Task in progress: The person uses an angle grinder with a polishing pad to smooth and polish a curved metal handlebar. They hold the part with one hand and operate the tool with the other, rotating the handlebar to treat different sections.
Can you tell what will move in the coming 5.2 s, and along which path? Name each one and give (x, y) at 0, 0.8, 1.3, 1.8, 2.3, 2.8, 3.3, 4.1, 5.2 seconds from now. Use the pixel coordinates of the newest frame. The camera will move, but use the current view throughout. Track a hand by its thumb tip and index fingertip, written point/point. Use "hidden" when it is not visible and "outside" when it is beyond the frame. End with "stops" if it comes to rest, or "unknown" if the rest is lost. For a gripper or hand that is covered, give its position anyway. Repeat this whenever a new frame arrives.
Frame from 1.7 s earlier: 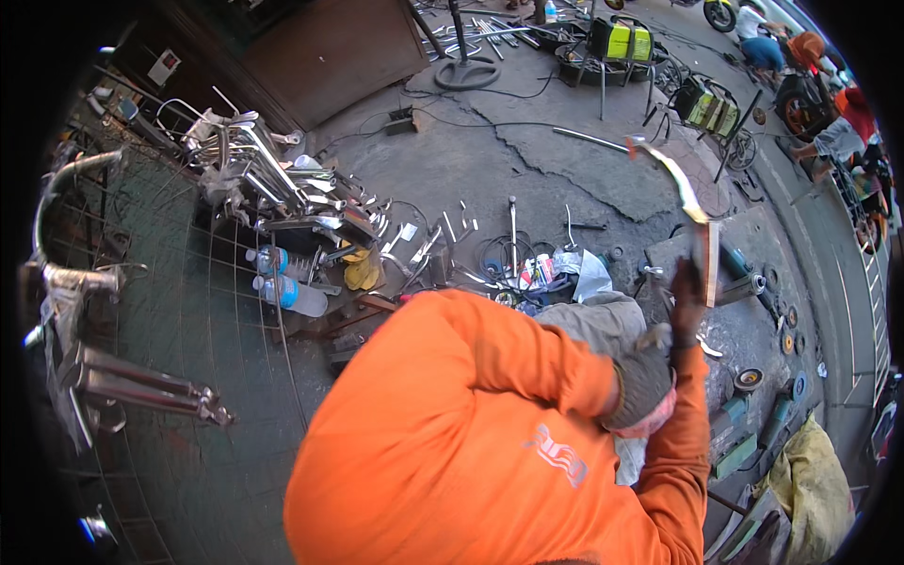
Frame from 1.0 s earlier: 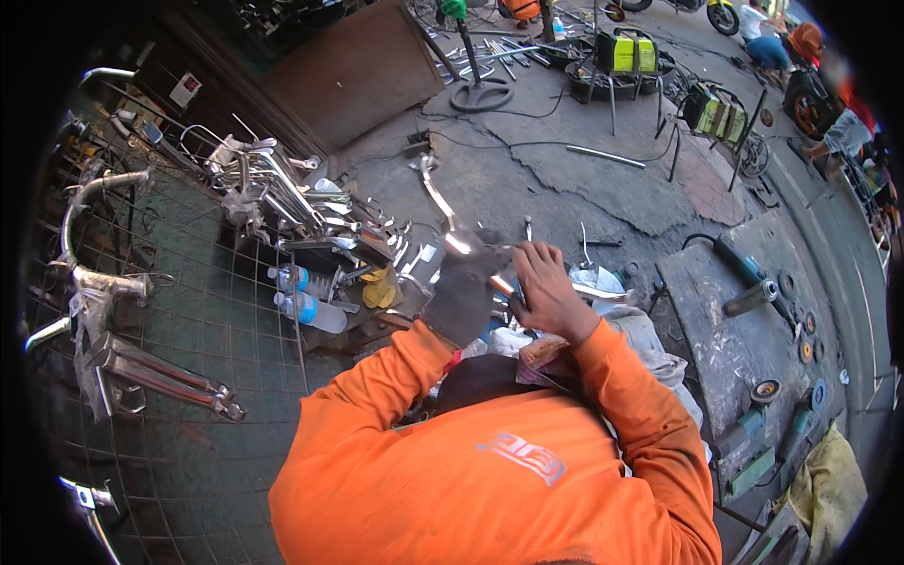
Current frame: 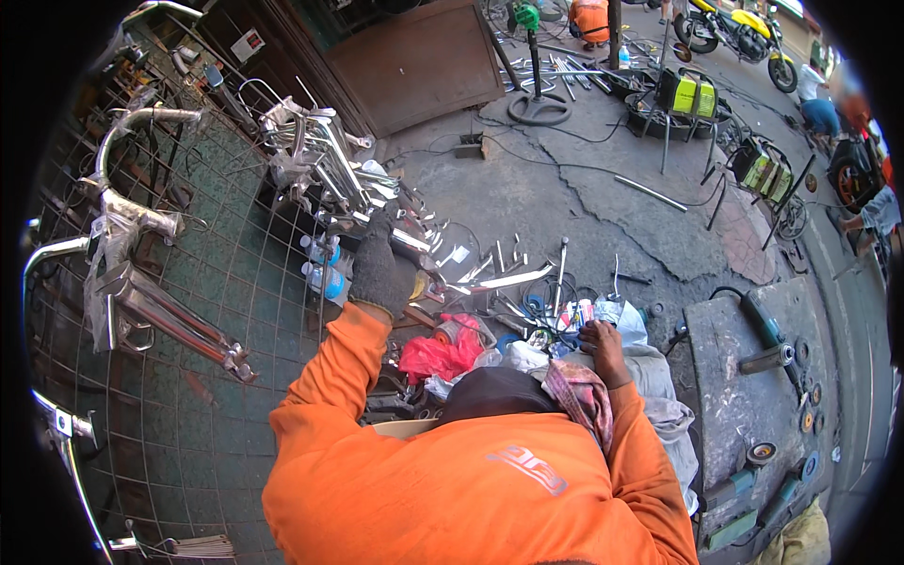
chrome curved motorcycle stand: (418, 254) (411, 250) (436, 284) (407, 268) (381, 268) (376, 264) (380, 253) (364, 266) (362, 262)
left hand: (385, 213)/(398, 217) (388, 215)/(390, 214) (410, 241)/(403, 244) (351, 253)/(365, 249) (332, 258)/(320, 250) (319, 244)/(312, 239) (325, 246)/(319, 239) (353, 293)/(352, 296) (329, 265)/(339, 260)
right hand: (595, 320)/(587, 324) (597, 322)/(588, 326) (547, 322)/(549, 322) (572, 338)/(574, 343) (582, 328)/(576, 334) (589, 323)/(581, 326) (598, 321)/(590, 322) (603, 323)/(595, 323) (610, 325)/(603, 326)

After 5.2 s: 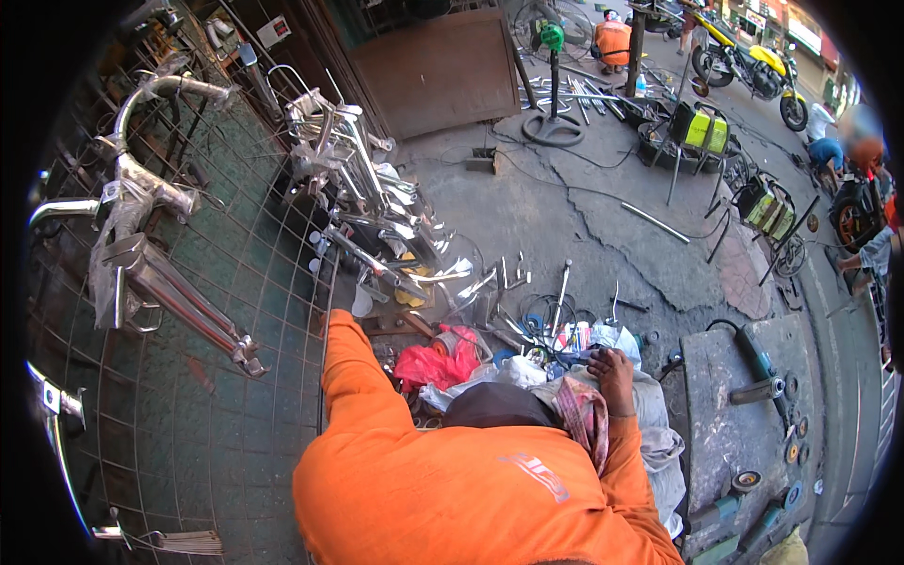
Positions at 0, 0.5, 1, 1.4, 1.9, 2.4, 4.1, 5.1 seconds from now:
left hand: (336, 265)/(346, 261) (331, 251)/(341, 246) (332, 276)/(342, 272) (329, 278)/(338, 274) (327, 273)/(336, 269) (327, 275)/(335, 270) (420, 423)/(407, 430) (416, 459)/(411, 461)
right hand: (609, 349)/(602, 349) (615, 351)/(607, 351) (616, 350)/(605, 350) (616, 350)/(607, 350) (618, 352)/(608, 352) (616, 352)/(605, 350) (664, 373)/(663, 379) (665, 383)/(671, 382)

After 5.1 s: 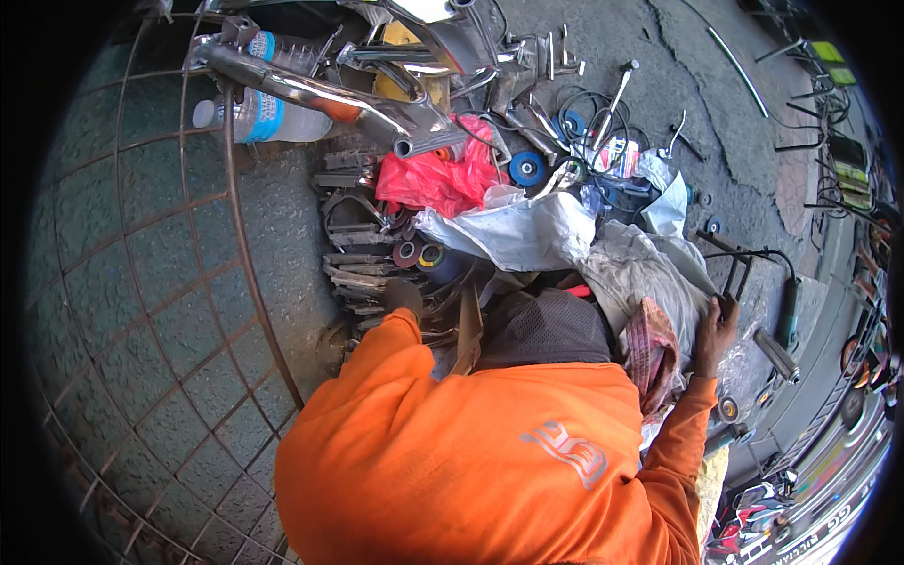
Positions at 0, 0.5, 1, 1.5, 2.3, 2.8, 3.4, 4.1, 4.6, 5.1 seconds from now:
chrome U-shaped handlebar part with side arm: hidden hidden (373, 205) (394, 194) (406, 199) (637, 197) (744, 287) (741, 359) (786, 352) (753, 387)
teal angle grinder with orange polishing pad: (723, 427) (723, 427) (723, 427) (723, 427) (723, 427) (723, 427) (723, 427) (723, 427) (710, 430) (690, 437)
steel bottle: (775, 356) (775, 356) (775, 356) (775, 356) (775, 356) (775, 356) (775, 356) (812, 334) (814, 352) (814, 352)
left hand: (411, 288)/(404, 288) (377, 198)/(376, 202) (389, 196)/(383, 198) (391, 230)/(382, 227) (372, 214)/(360, 200) (608, 187)/(606, 159) (763, 259)/(761, 258) (764, 341)/(744, 322) (789, 346)/(783, 336) (751, 363)/(756, 355)
right hand: (721, 302)/(723, 298) (724, 403)/(723, 399) (681, 442)/(679, 439) (699, 430)/(696, 427) (697, 438)/(695, 432) (694, 427)/(691, 424) (769, 341)/(770, 365) (816, 313)/(814, 326) (703, 398)/(699, 415) (676, 420)/(668, 407)

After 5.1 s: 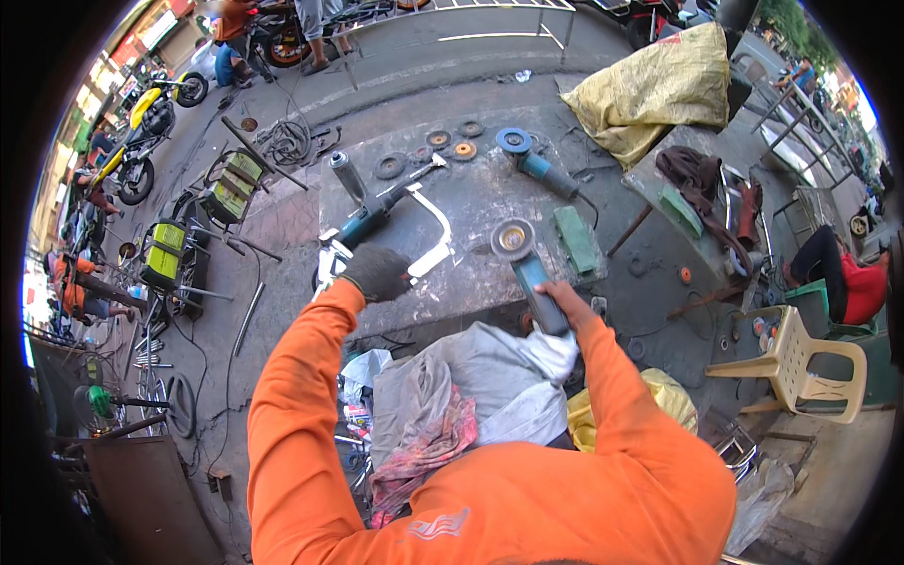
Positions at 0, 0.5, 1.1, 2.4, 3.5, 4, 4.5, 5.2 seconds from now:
chrome U-shaped handlebar part with side arm: (412, 271) (430, 289) (416, 287) (423, 282) (453, 297) (456, 293) (446, 295) (441, 298)
teal angle grinder with orange polishing pad: (531, 275) (681, 234) (608, 312) (614, 306) (610, 273) (604, 265) (551, 274) (506, 268)
left hand: (402, 280)/(394, 274) (414, 294)/(409, 294) (537, 304)/(535, 273) (402, 270)/(391, 263) (416, 261)/(417, 273) (463, 304)/(451, 270) (411, 246)/(390, 233) (405, 242)/(391, 224)
right hand: (535, 284)/(534, 288) (654, 259)/(676, 238) (603, 326)/(589, 317) (597, 301)/(602, 296) (602, 274)/(605, 273) (595, 272)/(598, 268) (539, 273)/(547, 271) (486, 261)/(502, 255)

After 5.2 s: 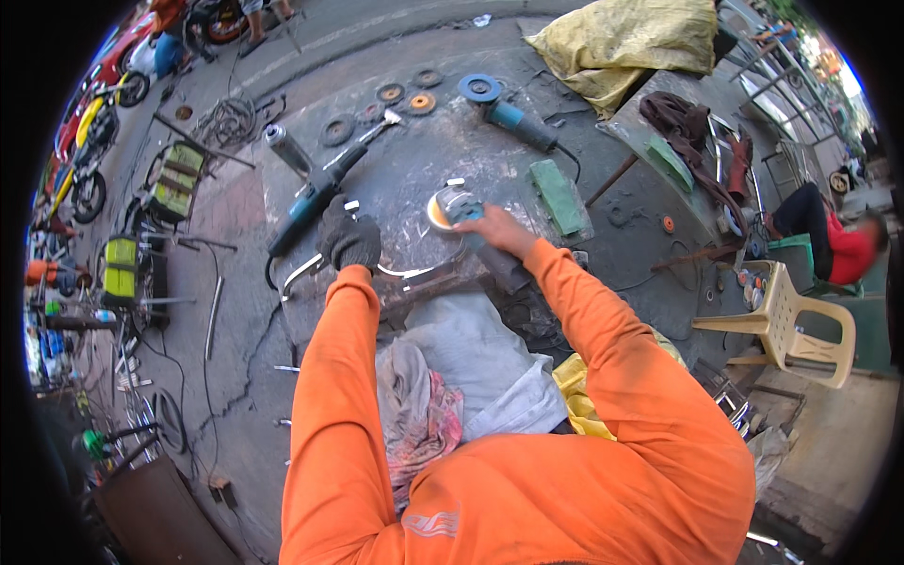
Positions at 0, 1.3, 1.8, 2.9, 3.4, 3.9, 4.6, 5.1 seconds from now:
teal angle grinder with orange polishing pad: (480, 236) (475, 233) (494, 259) (486, 246) (510, 245) (495, 267) (481, 232) (498, 269)
right hand: (456, 228)/(473, 218) (456, 235)/(473, 217) (478, 259)/(487, 252) (470, 246)/(482, 237) (496, 234)/(501, 236) (486, 261)/(485, 259) (464, 228)/(476, 222) (479, 264)/(484, 264)

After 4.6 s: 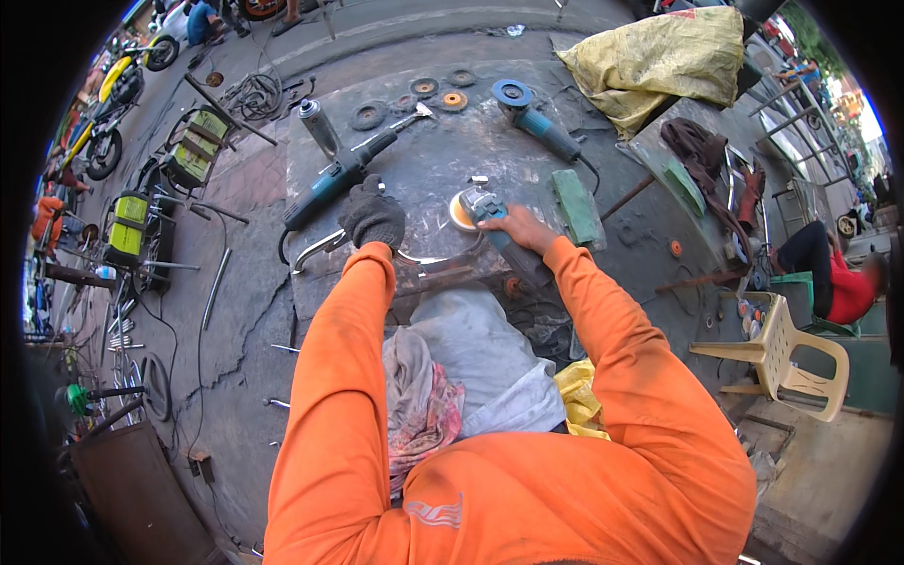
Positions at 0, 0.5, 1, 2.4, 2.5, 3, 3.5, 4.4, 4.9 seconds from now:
teal angle grinder with orange polishing pad: (499, 232) (512, 269) (515, 266) (489, 287) (504, 283) (493, 286) (499, 231) (513, 266) (559, 272)
left hand: (384, 196)/(377, 181) (385, 196)/(376, 181) (385, 191)/(373, 181) (390, 213)/(364, 181) (393, 215)/(360, 182) (395, 219)/(341, 205) (400, 236)/(354, 210) (397, 241)/(362, 215) (325, 211)/(307, 188)
right hand: (483, 225)/(494, 222) (495, 262)/(497, 263) (494, 257)/(499, 265) (475, 277)/(479, 280) (488, 267)/(492, 274) (481, 271)/(483, 279) (490, 221)/(495, 225) (515, 245)/(505, 264) (578, 263)/(541, 267)

